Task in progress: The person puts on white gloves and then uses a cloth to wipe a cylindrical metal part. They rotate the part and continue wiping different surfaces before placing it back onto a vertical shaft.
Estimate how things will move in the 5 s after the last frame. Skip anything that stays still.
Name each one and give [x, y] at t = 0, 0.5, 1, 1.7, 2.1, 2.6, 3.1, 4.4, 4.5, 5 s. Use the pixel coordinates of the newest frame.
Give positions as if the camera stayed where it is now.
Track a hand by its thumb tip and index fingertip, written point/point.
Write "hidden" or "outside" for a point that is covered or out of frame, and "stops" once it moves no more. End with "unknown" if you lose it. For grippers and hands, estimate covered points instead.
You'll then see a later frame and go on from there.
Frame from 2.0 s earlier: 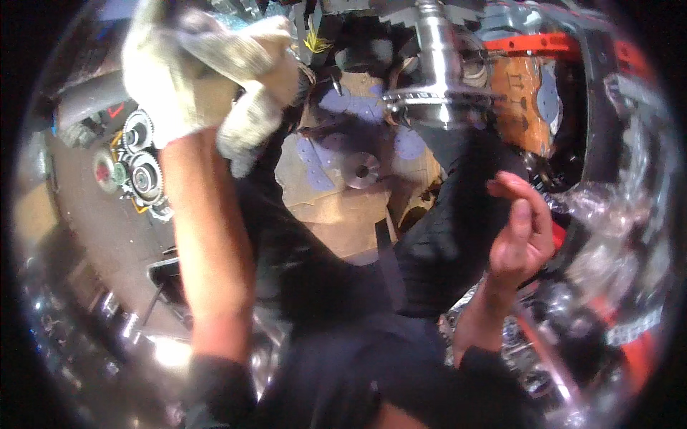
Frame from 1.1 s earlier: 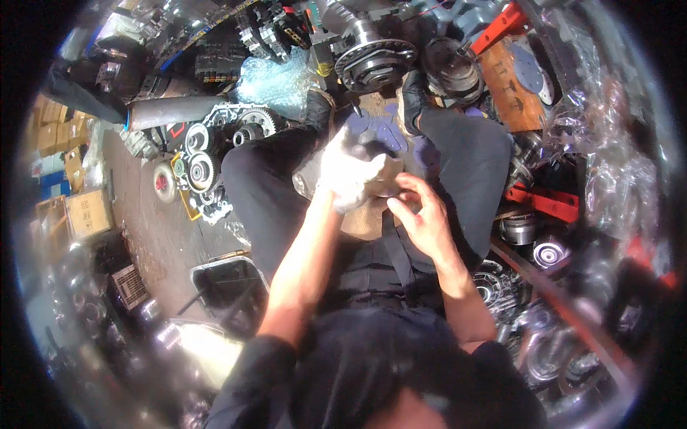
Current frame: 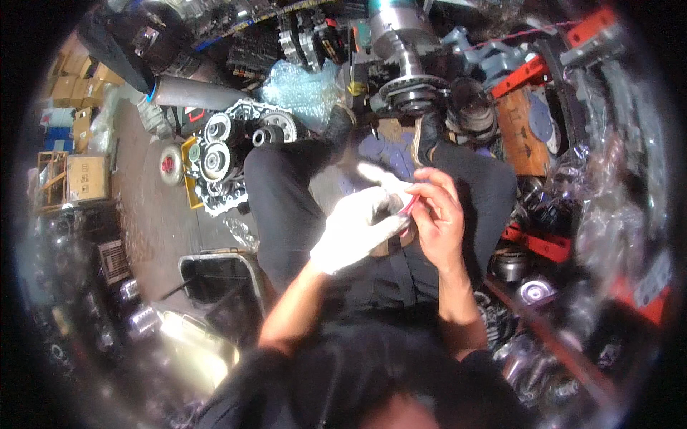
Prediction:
left hand: [407, 220]/[399, 213] [390, 202]/[383, 202] [388, 200]/[380, 190] [429, 242]/[413, 235] [435, 247]/[420, 243] [436, 248]/[422, 247] [429, 246]/[419, 243] [389, 182]/[386, 177] [390, 179]/[388, 179] [389, 173]/[378, 163]
right hand: [416, 203]/[412, 189] [424, 205]/[425, 189] [395, 220]/[388, 211] [398, 194]/[378, 185] [391, 176]/[367, 170] [402, 168]/[381, 162] [403, 169]/[392, 176] [388, 152]/[392, 149] [391, 156]/[394, 159] [395, 160]/[390, 157]

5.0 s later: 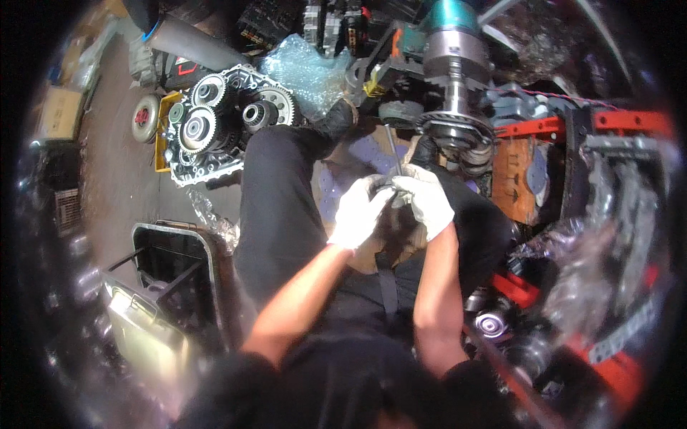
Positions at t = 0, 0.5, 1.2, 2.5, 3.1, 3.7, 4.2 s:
T-handle chuck key: [396, 169] [424, 219] [419, 227] [511, 49] [503, 48] [507, 47] [493, 40]
left hand: [391, 192]/[379, 177] [393, 243]/[397, 220] [396, 240]/[403, 220] [452, 154]/[427, 120] [459, 151]/[432, 118] [465, 152]/[450, 131] [463, 156]/[436, 123]
right hand: [397, 179]/[393, 174] [426, 220]/[412, 212] [414, 239]/[411, 202] [510, 39]/[513, 44] [497, 46]/[494, 55] [500, 40]/[514, 45] [482, 37]/[489, 23]

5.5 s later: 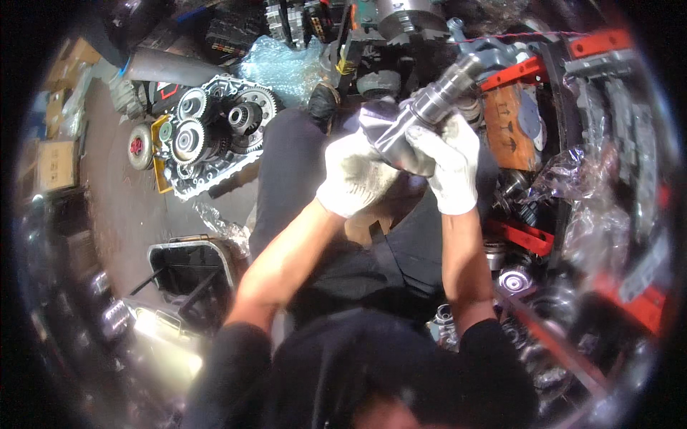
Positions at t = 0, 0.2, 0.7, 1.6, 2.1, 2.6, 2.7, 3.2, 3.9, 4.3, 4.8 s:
steel pulley disc with splined shaft: [406, 129] [385, 128] [370, 133] [361, 131] [359, 129] [355, 130] [355, 129] [353, 134] [362, 143] [369, 143] [388, 132]
left hand: [396, 155]/[398, 113] [325, 97]/[397, 83] [320, 86]/[371, 73] [304, 84]/[375, 70] [303, 86]/[371, 69] [286, 93]/[363, 69] [297, 86]/[373, 68] [325, 81]/[390, 84] [312, 87]/[384, 83] [312, 91]/[386, 84] [330, 90]/[390, 84]
right hand: [415, 129]/[417, 102] [385, 141]/[419, 94] [395, 146]/[420, 103] [398, 176]/[411, 138] [378, 160]/[421, 122] [386, 160]/[426, 118] [390, 166]/[427, 121] [385, 177]/[429, 129] [405, 172]/[429, 135] [401, 173]/[434, 130] [379, 173]/[435, 125]

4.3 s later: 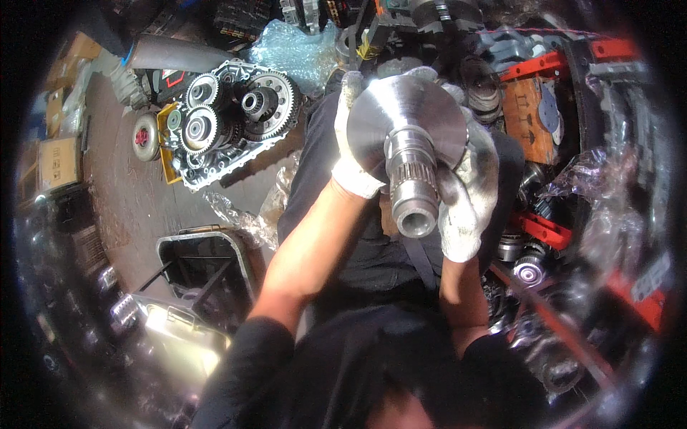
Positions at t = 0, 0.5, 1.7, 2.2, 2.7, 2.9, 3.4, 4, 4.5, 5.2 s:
steel pulley disc with splined shaft: [407, 134] [426, 123] [446, 104] [452, 87] [456, 78] [457, 77] [459, 75] [457, 72] [458, 73] [459, 77]
T-handle chuck key: hidden hidden outside outside outside outside outside outside outside [492, 4]
left hand: [343, 76]/[425, 73] [368, 76]/[431, 73] [419, 76]/[455, 81] [418, 56]/[458, 67] [428, 58]/[463, 68] [434, 64]/[464, 67] [443, 69]/[456, 68] [448, 68]/[454, 63] [446, 67]/[456, 64] [463, 75]/[432, 71]
right hand: [440, 166]/[474, 124] [411, 164]/[473, 118] [460, 126]/[463, 95] [468, 104]/[471, 76] [475, 91]/[474, 70] [477, 90]/[476, 69] [513, 46]/[515, 30] outside outside outside

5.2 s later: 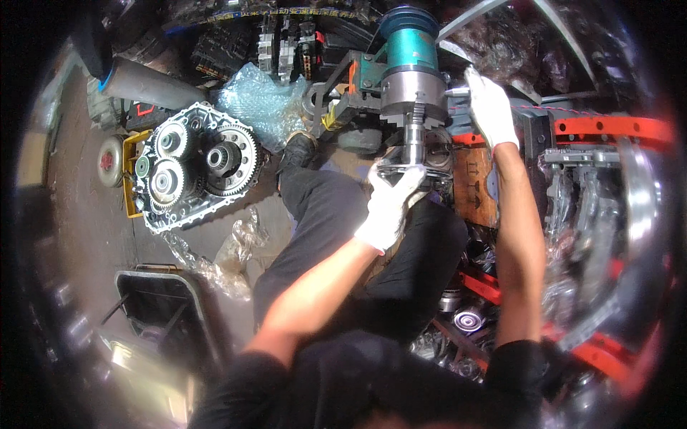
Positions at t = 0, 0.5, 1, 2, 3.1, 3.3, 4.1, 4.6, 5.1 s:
T-handle chuck key: [463, 91] [463, 109] [457, 119] [466, 131] [471, 159] [472, 158] [471, 96] [462, 95] [452, 94]
left hand: [418, 171]/[390, 156] [429, 185]/[381, 156] [427, 183]/[382, 158] [424, 176]/[392, 158] [411, 189]/[383, 157] [405, 185]/[380, 157] stops
right hand: [467, 73]/[471, 80] [473, 84]/[458, 102] [462, 88]/[451, 106] [479, 118]/[464, 125] [478, 143]/[461, 146] [478, 143]/[460, 145] [459, 89]/[455, 83] [450, 74]/[452, 74] [456, 85]/[453, 82]

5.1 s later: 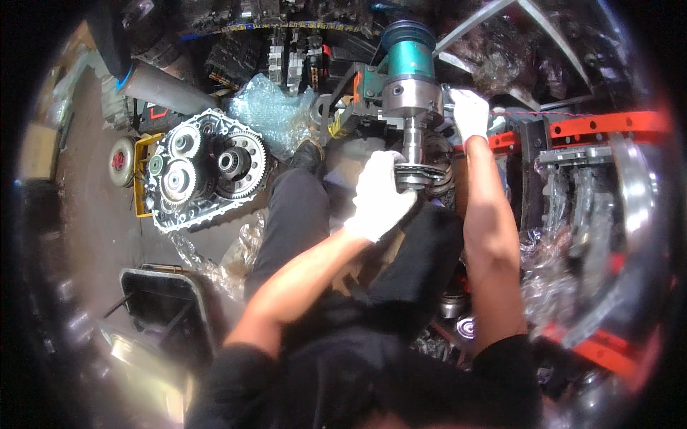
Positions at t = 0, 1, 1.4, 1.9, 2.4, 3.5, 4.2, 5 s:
T-handle chuck key: [449, 102] [445, 108] [456, 121] [387, 218] [350, 213] stops
left hand: [407, 186]/[397, 158] [408, 185]/[403, 159] [398, 172]/[379, 139] [386, 159]/[368, 134] [369, 166]/[354, 140] [375, 284]/[387, 219] [229, 203]/outside [431, 275]/[412, 84]
right hand: [454, 95]/[452, 92] [454, 93]/[451, 92] [475, 99]/[477, 94] [383, 193]/[379, 195] [354, 197]/[359, 200] [510, 263]/[520, 240] [518, 234]/[526, 212] [509, 257]/[520, 231]

